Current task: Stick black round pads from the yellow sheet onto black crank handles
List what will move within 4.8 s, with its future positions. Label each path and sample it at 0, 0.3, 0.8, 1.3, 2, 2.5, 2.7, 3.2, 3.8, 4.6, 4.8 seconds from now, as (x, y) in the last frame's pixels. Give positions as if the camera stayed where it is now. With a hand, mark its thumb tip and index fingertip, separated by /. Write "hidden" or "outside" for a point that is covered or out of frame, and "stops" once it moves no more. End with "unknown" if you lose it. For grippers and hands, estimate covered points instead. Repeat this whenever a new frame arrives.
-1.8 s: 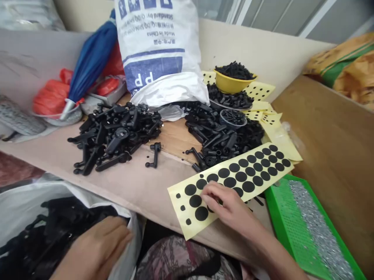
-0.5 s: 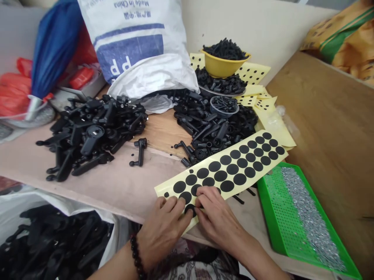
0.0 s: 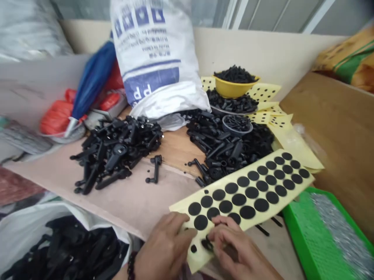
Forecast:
black crank handle: (156, 168) (156, 162) (188, 202) (198, 211) (198, 214) (201, 214) (199, 212) (194, 213) (171, 233) (156, 252) (163, 249)
black round pad: (207, 243) (210, 231) (215, 208) (207, 208) (206, 210) (207, 211) (206, 211) (200, 213) (175, 228) (162, 246) (169, 244)
left hand: (183, 233)/(193, 230) (157, 170)/(156, 161) (196, 200)/(195, 194) (202, 205)/(209, 202) (203, 207)/(212, 207) (210, 208)/(211, 208) (209, 210)/(209, 205) (200, 215)/(203, 208) (176, 230)/(179, 224) (172, 260)/(170, 248) (176, 258)/(176, 242)

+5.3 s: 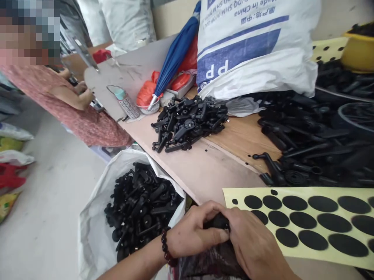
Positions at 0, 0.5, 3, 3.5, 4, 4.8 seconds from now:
black round pad: (257, 209) (257, 209) hidden hidden (262, 211) (302, 207)
heap of black crank handles: (191, 122) (191, 122) (188, 132) (195, 137) (201, 127) (203, 129)
left hand: (234, 238)/(236, 220) (183, 210)/(189, 202) (208, 101)/(203, 101) (219, 107)/(213, 108) (261, 125)/(254, 125) (282, 202)/(271, 189)
right hand: (231, 228)/(217, 211) (282, 212)/(270, 212) unknown

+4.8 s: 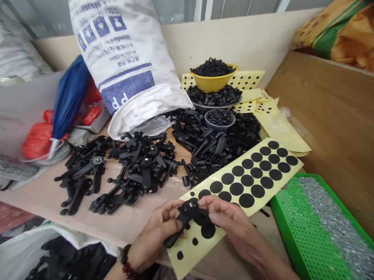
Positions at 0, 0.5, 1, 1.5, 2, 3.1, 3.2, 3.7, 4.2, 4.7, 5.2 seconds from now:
black crank handle: (182, 219) (190, 223) (189, 223) (189, 227) (188, 228) (185, 233) (183, 233) (169, 257) hidden hidden hidden
black round pad: (201, 217) (196, 220) (196, 221) (195, 224) (196, 224) (192, 232) (190, 232) (176, 254) hidden hidden hidden
left hand: (187, 224)/(187, 206) (199, 228)/(202, 215) (193, 231)/(200, 213) (189, 228)/(202, 219) (188, 225)/(200, 217) (190, 232)/(194, 228) (188, 234)/(192, 227) (178, 261)/(185, 238) outside/(134, 256) (175, 229)/(182, 219) (176, 232)/(182, 221)
right hand: (210, 214)/(215, 223) (205, 217)/(212, 226) (203, 219)/(209, 227) (202, 223)/(210, 230) (200, 223)/(208, 230) (201, 231)/(201, 240) (202, 230)/(197, 236) (180, 251)/(165, 239) (188, 217)/(183, 218) (189, 213)/(183, 216) (187, 217)/(185, 226)

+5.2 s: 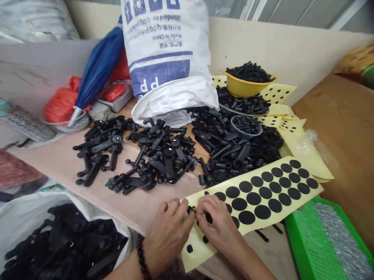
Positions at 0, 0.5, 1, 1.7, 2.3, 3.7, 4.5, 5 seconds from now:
black crank handle: (140, 183) (140, 183) (154, 187) (195, 218) (193, 220) (194, 226) (181, 243) hidden
black round pad: (192, 211) (194, 226) (209, 216) (208, 220) (204, 221) (202, 228) (187, 245) hidden
left hand: (188, 223)/(193, 214) (137, 191)/(145, 177) (152, 194)/(159, 174) (200, 228)/(208, 214) (192, 229)/(205, 214) (202, 229)/(202, 226) (189, 243)/(196, 232) (168, 256)/(170, 256)
right hand: (201, 211)/(200, 219) (204, 223)/(205, 231) (218, 217)/(221, 227) (218, 222)/(224, 230) (214, 223)/(219, 231) (211, 232)/(216, 240) (194, 249)/(176, 230) (214, 217)/(212, 211)

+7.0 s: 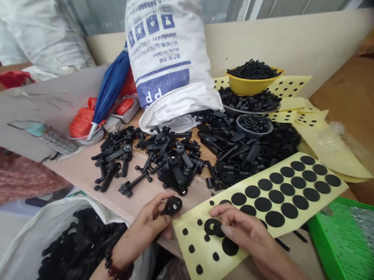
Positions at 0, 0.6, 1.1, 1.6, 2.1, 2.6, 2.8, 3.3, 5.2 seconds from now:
black crank handle: (169, 208) (201, 225) (201, 227) (200, 227) (201, 230) (202, 233) (202, 231) (203, 231) hidden
black round pad: (213, 227) (211, 227) (209, 227) (208, 227) (206, 230) (208, 235) (207, 233) (209, 233) hidden
left hand: (174, 217)/(177, 197) (205, 239)/(214, 215) (205, 239)/(216, 218) (205, 233)/(212, 223) (208, 231)/(209, 229) (208, 232)/(211, 233) (208, 232)/(210, 228) (210, 227)/(209, 230) outside/(228, 265)
right hand: (221, 224)/(226, 235) (222, 228)/(228, 238) (219, 228)/(226, 238) (218, 228)/(226, 238) (216, 231)/(223, 240) (218, 233)/(223, 243) (217, 231)/(224, 241) (219, 230)/(215, 238) (240, 252)/(233, 245)

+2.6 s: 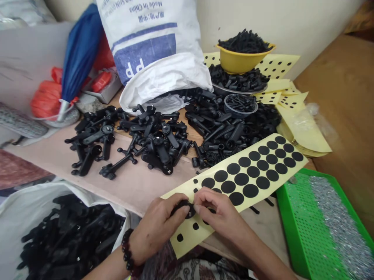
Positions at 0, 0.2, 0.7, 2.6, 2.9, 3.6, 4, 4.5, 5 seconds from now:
black round pad: (210, 217) (210, 217) (210, 217) (210, 217) (210, 217) (215, 222) (208, 218) (202, 215) (196, 209)
left hand: (188, 206)/(192, 207) (188, 206)/(191, 203) (190, 201)/(190, 204) (203, 244)/(205, 231) (213, 244)/(205, 227) (206, 229)/(210, 218) (200, 234)/(205, 229) (160, 167)/(170, 152) (152, 174)/(161, 160)
right hand: (197, 206)/(202, 214) (197, 205)/(203, 212) (198, 203)/(195, 210) (217, 220)/(211, 215) (217, 223)/(213, 214) (219, 217)/(220, 225) (218, 220)/(220, 231) (212, 212)/(217, 223) (205, 207)/(212, 213)

